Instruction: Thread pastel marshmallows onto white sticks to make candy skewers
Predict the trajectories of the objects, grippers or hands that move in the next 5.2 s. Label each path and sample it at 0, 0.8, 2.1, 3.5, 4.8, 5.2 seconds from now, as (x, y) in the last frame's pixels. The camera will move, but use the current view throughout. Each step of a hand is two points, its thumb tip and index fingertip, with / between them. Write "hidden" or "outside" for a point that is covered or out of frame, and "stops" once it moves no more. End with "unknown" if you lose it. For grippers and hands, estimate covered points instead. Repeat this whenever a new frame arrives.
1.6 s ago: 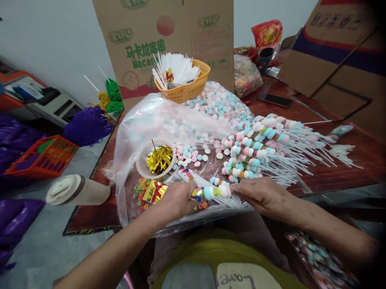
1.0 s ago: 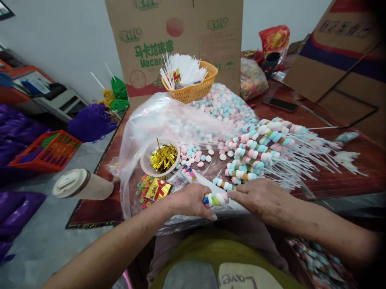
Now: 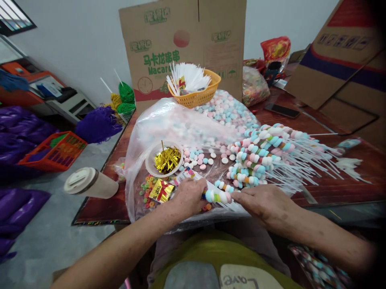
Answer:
pastel marshmallow skewer: (217, 196) (213, 203) (211, 194) (221, 190) (221, 192) (222, 201)
clear printed candy sleeve: (204, 196) (201, 204) (202, 195) (207, 193) (207, 194) (211, 200)
left hand: (209, 203)/(205, 192) (203, 226)/(206, 211) (204, 221)/(209, 192) (214, 204)/(215, 187) (221, 209)/(214, 196) (224, 221)/(221, 209)
right hand: (248, 201)/(236, 202) (242, 198)/(232, 198) (241, 192)/(231, 193) (256, 187)/(243, 191) (254, 191)/(242, 194) (249, 199)/(240, 202)

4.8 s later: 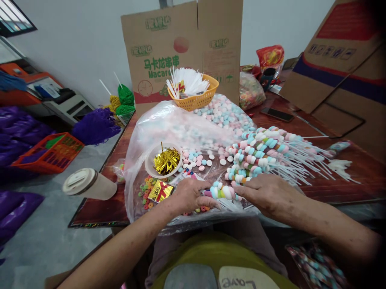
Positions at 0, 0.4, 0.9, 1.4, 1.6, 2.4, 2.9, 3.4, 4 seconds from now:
pastel marshmallow skewer: (220, 192) (220, 200) (222, 189) (214, 198) (212, 198) (197, 207) (204, 223) (196, 231) (187, 211)
clear printed candy sleeve: (206, 193) (210, 200) (208, 191) (206, 201) (207, 200) (197, 207) (205, 220) (196, 231) (187, 211)
left hand: (220, 208)/(213, 196) (223, 219)/(219, 208) (219, 214)/(215, 180) (212, 228)/(209, 216) (216, 225)/(210, 214) (219, 204)/(222, 181) (219, 204)/(215, 215) (214, 216)/(212, 233) (186, 221)/(185, 223)
right hand: (251, 190)/(239, 193) (246, 198)/(238, 201) (237, 192)/(238, 198) (239, 190)/(233, 191) (236, 193)/(229, 195) (222, 193)/(227, 199) (223, 191)/(221, 196) (205, 206)/(210, 214) (193, 218)/(197, 227)

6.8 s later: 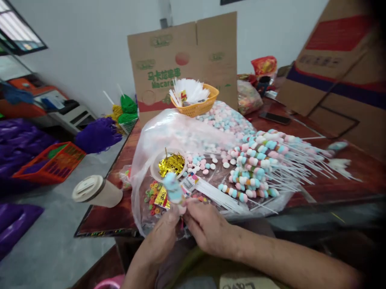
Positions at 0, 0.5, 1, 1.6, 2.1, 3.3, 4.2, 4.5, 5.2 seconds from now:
pastel marshmallow skewer: (174, 191) (231, 202) hidden hidden hidden hidden hidden hidden hidden
clear printed candy sleeve: (174, 191) (231, 202) hidden hidden hidden hidden hidden hidden hidden
pastel marshmallow skewer: (233, 193) (233, 193) (233, 193) (233, 193) (233, 193) (233, 193) (246, 195) (238, 201) (236, 207)
clear printed candy sleeve: hidden hidden hidden (192, 182) (198, 185) (237, 208) (219, 195) (224, 202) (229, 215)

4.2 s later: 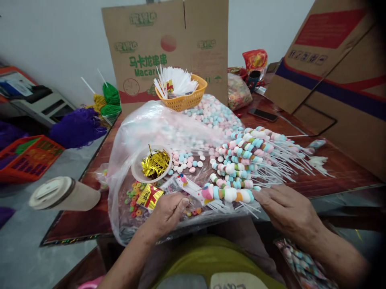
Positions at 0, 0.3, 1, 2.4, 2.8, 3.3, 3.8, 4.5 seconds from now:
pastel marshmallow skewer: (229, 194) (222, 200) (219, 208) (218, 201) (215, 206) (215, 204) (215, 201) (216, 201)
clear printed candy sleeve: (202, 197) (206, 204) (209, 220) (208, 204) (214, 206) (205, 205) (207, 201) (211, 202)
left hand: (186, 202)/(185, 213) (203, 211)/(196, 203) (219, 253)/(210, 231) (212, 213)/(204, 205) (225, 220)/(216, 205) (213, 225)/(208, 214) (210, 213)/(198, 201) (223, 217)/(213, 205)
right hand: (264, 199)/(250, 196) (254, 200)/(243, 200) (244, 202)/(235, 198) unknown

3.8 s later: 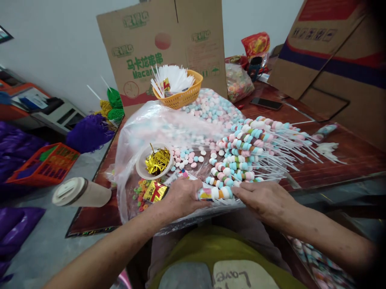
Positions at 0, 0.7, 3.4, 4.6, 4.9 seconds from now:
pastel marshmallow skewer: (216, 193) (217, 193) (172, 240) (135, 228) (135, 221)
clear printed candy sleeve: (206, 193) (210, 194) (172, 240) (135, 228) (135, 221)
left hand: (209, 204)/(198, 194) (222, 208)/(213, 197) (195, 223)/(190, 225) (135, 206)/(140, 207) (135, 200)/(141, 198)
right hand: (248, 196)/(239, 198) (237, 196)/(231, 197) (195, 220)/(182, 215) unknown

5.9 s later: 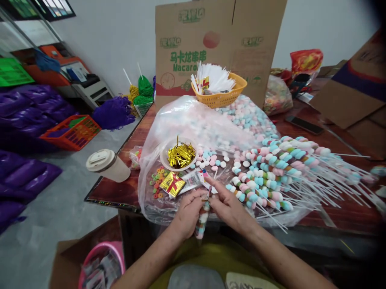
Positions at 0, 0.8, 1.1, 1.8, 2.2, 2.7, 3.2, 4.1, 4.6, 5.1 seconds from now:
pastel marshmallow skewer: (203, 218) (197, 220) (194, 224) (200, 226) (204, 226) (198, 222) (202, 214) (206, 185) hidden hidden
clear printed candy sleeve: (203, 218) (197, 220) (194, 224) (200, 226) (204, 226) (198, 222) (202, 214) (206, 185) hidden hidden
left hand: (207, 197)/(209, 196) (204, 204)/(206, 209) (202, 203)/(201, 190) (206, 203)/(206, 203) (209, 199)/(207, 198) (208, 187)/(205, 194) (154, 167)/(193, 174) (211, 191)/(219, 196) (226, 211)/(223, 218) (194, 186)/(191, 173)
right hand: (210, 200)/(203, 179) (208, 206)/(206, 213) (205, 201)/(209, 210) (209, 207)/(207, 213) (210, 203)/(213, 210) (211, 202)/(208, 207) (211, 194)/(212, 204) (210, 194)/(217, 207) unknown

